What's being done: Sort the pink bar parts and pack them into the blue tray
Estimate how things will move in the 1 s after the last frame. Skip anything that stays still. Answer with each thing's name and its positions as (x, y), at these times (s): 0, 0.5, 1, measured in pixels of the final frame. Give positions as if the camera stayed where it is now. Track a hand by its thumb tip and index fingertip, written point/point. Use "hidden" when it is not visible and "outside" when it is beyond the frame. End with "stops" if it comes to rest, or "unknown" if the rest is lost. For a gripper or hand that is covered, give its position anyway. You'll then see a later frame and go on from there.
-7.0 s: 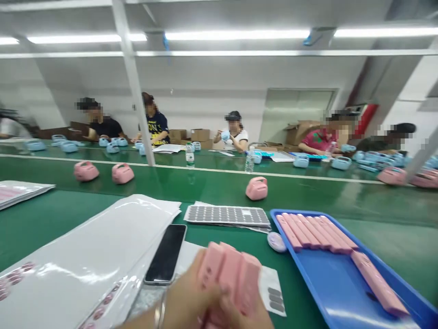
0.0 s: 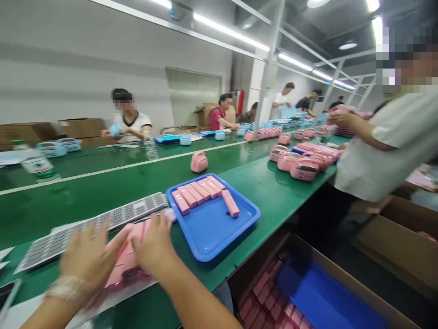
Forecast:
left hand: (133, 232)/(126, 222) outside (267, 304)/(268, 291)
right hand: (133, 241)/(154, 215) outside outside

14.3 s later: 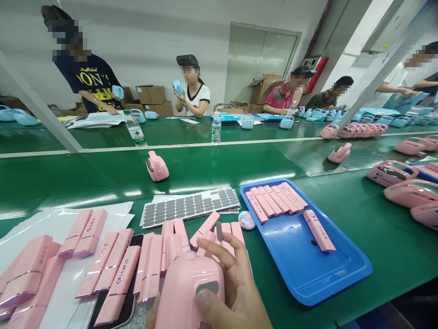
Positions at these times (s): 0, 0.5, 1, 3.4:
pink toy speaker with handle: (190, 294) (187, 297) (191, 306) (165, 301)
right hand: (200, 289)/(214, 241) (208, 275)/(215, 240) (219, 295)/(210, 238) outside

